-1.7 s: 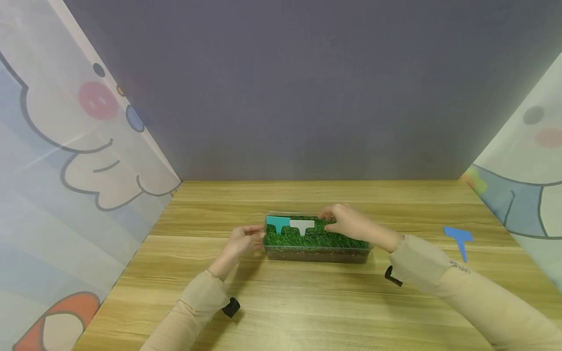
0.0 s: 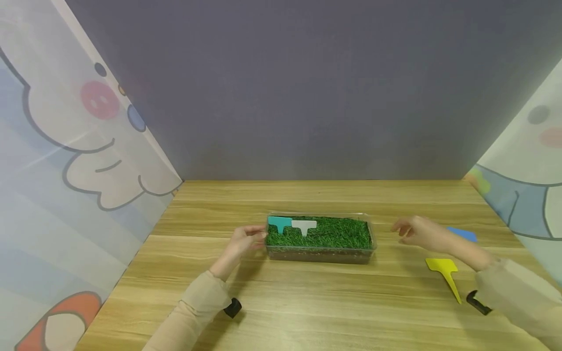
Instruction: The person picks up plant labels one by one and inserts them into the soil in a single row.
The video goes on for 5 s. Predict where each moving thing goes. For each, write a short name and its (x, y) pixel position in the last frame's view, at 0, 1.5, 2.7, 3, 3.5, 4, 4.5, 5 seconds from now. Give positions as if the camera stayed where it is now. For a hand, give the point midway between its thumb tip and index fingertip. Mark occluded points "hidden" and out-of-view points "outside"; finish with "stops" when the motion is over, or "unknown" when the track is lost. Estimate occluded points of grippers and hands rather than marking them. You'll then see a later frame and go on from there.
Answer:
yellow T-shaped plant label: (445, 271) (445, 271) (443, 270) (442, 270) (444, 268) (446, 269) (449, 263) (437, 252)
right hand: (401, 241) (446, 272) (448, 278) (448, 278) (451, 278) (453, 272) (456, 258) (444, 246)

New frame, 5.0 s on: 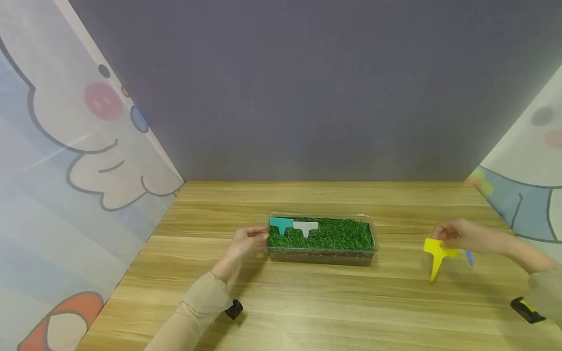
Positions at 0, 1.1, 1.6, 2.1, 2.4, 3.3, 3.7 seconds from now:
yellow T-shaped plant label: (439, 253) (406, 223) (390, 215) (374, 212) (362, 212) (340, 217) hidden
right hand: (446, 247) (414, 218) (396, 209) (380, 206) (366, 206) (343, 212) unknown

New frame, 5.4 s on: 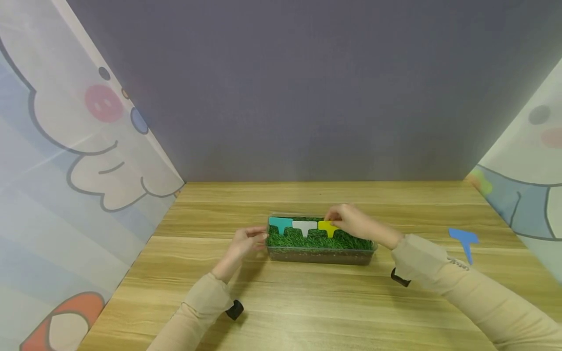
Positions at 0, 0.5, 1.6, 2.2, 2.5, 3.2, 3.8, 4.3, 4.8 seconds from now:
right hand: (330, 226) (331, 227) (331, 225) (343, 222) (354, 223) (386, 224) (408, 225) (426, 223) (446, 222)

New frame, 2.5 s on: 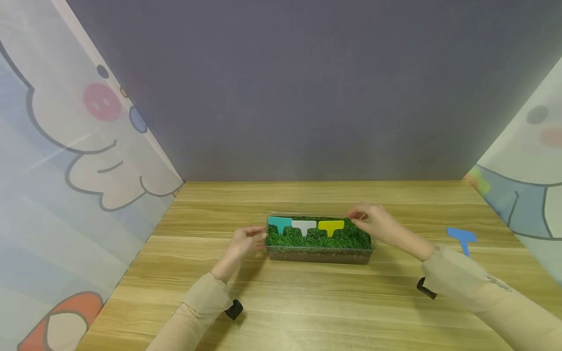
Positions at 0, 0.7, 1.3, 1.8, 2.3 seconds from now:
right hand: (353, 223) (385, 224) (407, 225) (425, 222) (445, 221)

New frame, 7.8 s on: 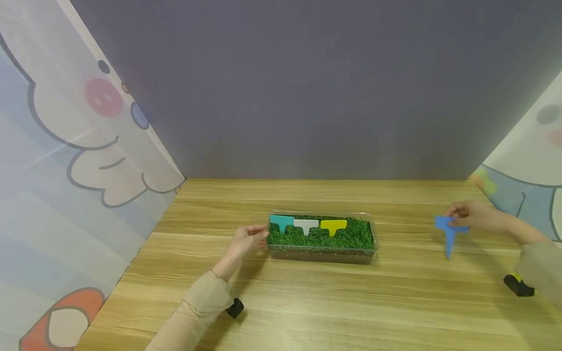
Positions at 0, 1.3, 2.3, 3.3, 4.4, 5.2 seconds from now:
blue T-shaped plant label: hidden (409, 211) (385, 210) (367, 220) (361, 225) (358, 227)

